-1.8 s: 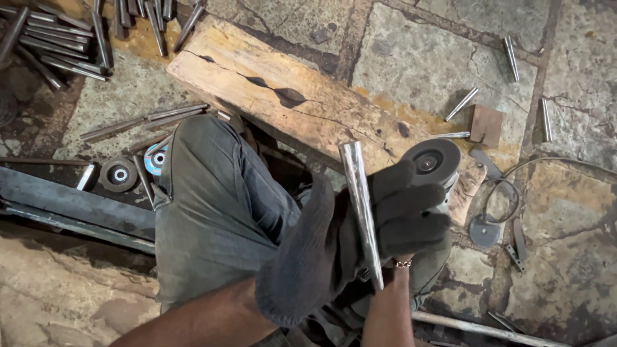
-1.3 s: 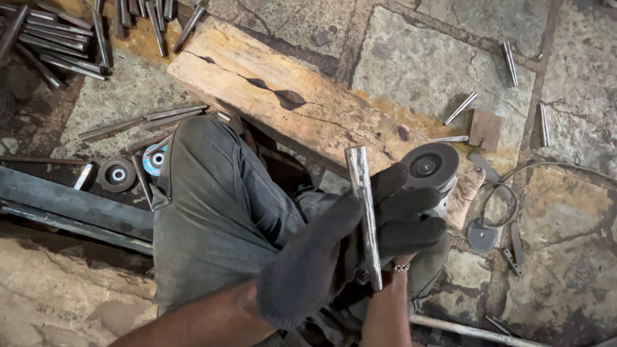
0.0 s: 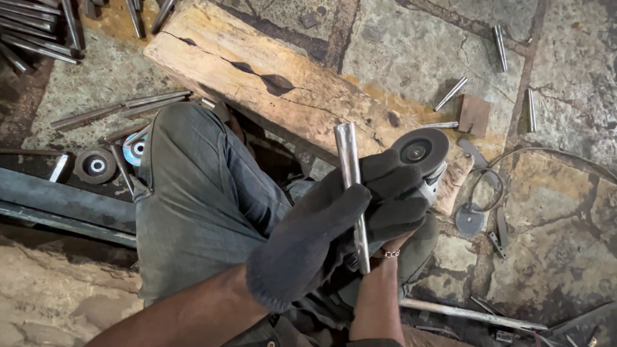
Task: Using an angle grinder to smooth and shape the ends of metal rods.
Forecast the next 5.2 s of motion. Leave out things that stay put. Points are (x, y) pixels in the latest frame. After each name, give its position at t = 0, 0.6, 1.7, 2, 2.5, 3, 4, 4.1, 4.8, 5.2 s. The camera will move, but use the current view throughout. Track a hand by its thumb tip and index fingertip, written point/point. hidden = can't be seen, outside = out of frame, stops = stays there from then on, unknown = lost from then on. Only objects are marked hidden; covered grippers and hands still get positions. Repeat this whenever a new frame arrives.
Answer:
teal angle grinder: (420, 175) (408, 196) (394, 202) (394, 199) (393, 189) (379, 177) (373, 153) (375, 151) (387, 177) (393, 175)
shiny tapered metal rod: (354, 196) (340, 190) (314, 116) (314, 115) (319, 117) (317, 131) (333, 111) (335, 110) (342, 111) (333, 123)
left hand: (359, 189)/(392, 162) (348, 182)/(370, 169) (308, 95)/(302, 87) (310, 106)/(303, 94) (316, 108)/(312, 92) (313, 110)/(305, 83) (346, 77)/(341, 60) (347, 70)/(342, 57) (347, 90)/(341, 70) (304, 111)/(306, 111)
right hand: (417, 201)/(393, 174) (422, 211)/(402, 188) (422, 214)/(382, 188) (421, 209)/(383, 186) (396, 183)/(391, 179) (361, 179)/(390, 174) (355, 157)/(383, 147) (356, 155)/(383, 146) (366, 179)/(392, 176) (373, 173)/(403, 170)

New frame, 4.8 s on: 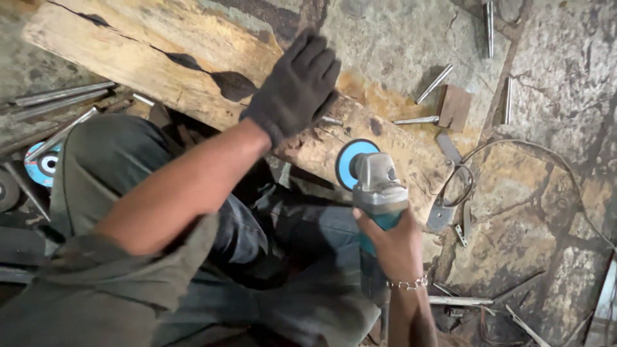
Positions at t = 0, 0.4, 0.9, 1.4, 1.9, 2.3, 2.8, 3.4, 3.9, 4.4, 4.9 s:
teal angle grinder: (380, 208) (389, 208) (387, 202) (364, 191) (360, 190) (363, 203) (358, 189) (342, 179) (342, 173) (351, 204) (374, 248)
shiny tapered metal rod: (328, 120) (314, 128) (316, 139) (308, 142) (317, 125) (313, 133) (286, 140) (295, 117) (286, 123) (297, 117) (309, 135)
left hand: (335, 91)/(329, 61) (274, 111)/(277, 111) (321, 87)/(311, 49) (307, 108)/(300, 69) (330, 80)/(335, 39) (320, 97)/(322, 59) (275, 100)/(263, 60) (293, 62)/(284, 22) (287, 81)/(274, 40) (299, 55)/(289, 29) (296, 112)/(295, 84)
right hand: (357, 214)/(384, 201) (367, 210)/(398, 196) (365, 204)/(393, 194) (345, 197)/(371, 185) (338, 198)/(369, 181) (342, 210)/(374, 193) (336, 194)/(367, 181) (318, 186)/(353, 166) (319, 185)/(355, 168) (329, 214)/(353, 198) (405, 249)/(361, 225)

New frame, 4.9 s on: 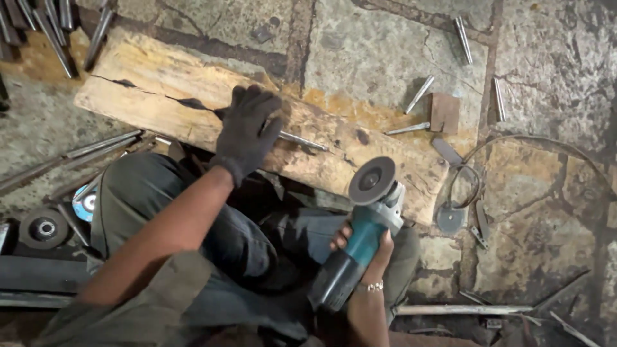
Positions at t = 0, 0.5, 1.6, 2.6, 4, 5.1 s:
teal angle grinder: (364, 234) (366, 240) (370, 234) (370, 240) (380, 234) (388, 218)
shiny tapered metal rod: (291, 138) (295, 159) (287, 167) (291, 168) (416, 119) (416, 119)
left hand: (278, 121)/(275, 101) (287, 178)/(282, 170) (277, 186)/(294, 194) (292, 199)/(301, 196) (43, 152)/(59, 145) (80, 220)/(65, 216)
right hand: (391, 231)/(351, 216) (396, 239)/(353, 220) (398, 235)/(357, 213) (402, 244)/(358, 220) (413, 242)/(367, 216) (411, 228)/(377, 205)

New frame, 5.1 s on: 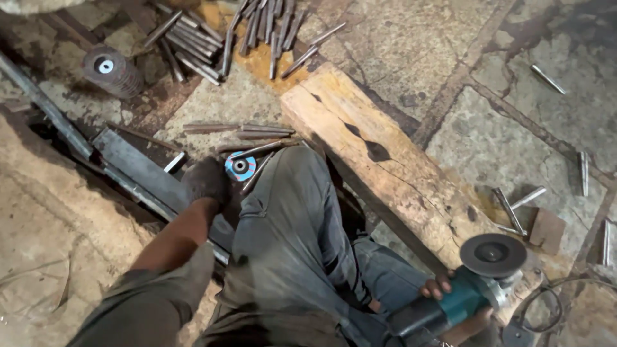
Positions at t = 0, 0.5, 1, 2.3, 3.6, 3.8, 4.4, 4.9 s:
teal angle grinder: (465, 294) (445, 303) (455, 308) (455, 310) (459, 308) (456, 306) (454, 304) (464, 273)
dark tapered metal rod: hidden hidden (219, 140) (410, 205) (413, 202) (414, 207) (414, 216) (410, 219)
left hand: (226, 173)/(218, 166) (226, 169)/(215, 158) (230, 145)/(217, 124) (399, 198)/(409, 194) (397, 206)/(416, 186) (398, 210)/(417, 190) (416, 195)/(418, 176) (411, 202)/(413, 176)
right hand: (489, 313)/(455, 277) (476, 316)/(437, 276) (483, 324)/(445, 284) (485, 326)/(445, 287) (488, 326)/(448, 286) (486, 324)/(447, 285) (483, 315)/(446, 285) (451, 266)/(463, 269)

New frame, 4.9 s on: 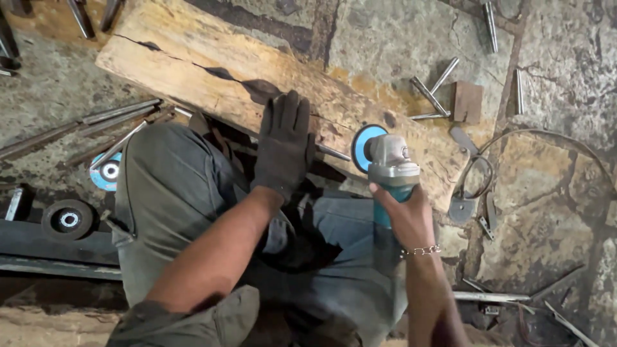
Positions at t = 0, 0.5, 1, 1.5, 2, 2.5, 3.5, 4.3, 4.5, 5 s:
teal angle grinder: (391, 185) (381, 175) (377, 169) (379, 175) (372, 171) (370, 164) (366, 169) (373, 176) (381, 167) (377, 175)
dark tapered metal rod: (322, 148) (333, 125) (334, 121) (324, 146) (323, 126) (323, 119) (323, 121) (328, 121) (324, 133) (325, 128)
left hand: (312, 132)/(302, 98) (327, 93)/(321, 58) (335, 83)/(333, 45) (316, 128)/(311, 90) (317, 98)/(310, 61) (319, 88)/(319, 49) (316, 91)/(311, 59) (324, 84)/(321, 47) (317, 107)/(314, 72) (320, 97)/(315, 64)
right hand: (376, 185)/(390, 179) (361, 180)/(388, 169) (358, 175)/(388, 164) (357, 176)/(385, 168) (351, 176)/(380, 165) (349, 167)/(381, 156) (345, 173)/(377, 163) (352, 180)/(385, 169) (361, 170)/(392, 162) (359, 178)/(386, 169)

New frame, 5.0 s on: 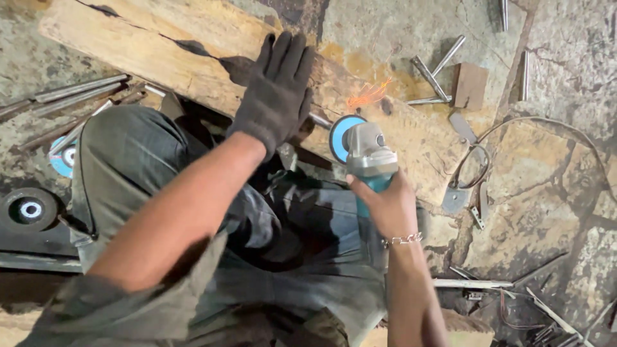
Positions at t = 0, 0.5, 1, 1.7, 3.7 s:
teal angle grinder: (371, 173) (377, 168) (376, 160) (349, 160) (360, 139)
dark tapered metal rod: (317, 120) (319, 120) (304, 118) (309, 97) (321, 74)
left hand: (314, 84)/(310, 44) (315, 87)/(314, 46) (286, 91)/(279, 54) (308, 52)/(301, 15) outside/(328, 6)
right hand: (351, 177)/(381, 166) (357, 169)/(387, 159) (352, 164)/(381, 155) (327, 168)/(361, 148) (338, 146)/(371, 127)

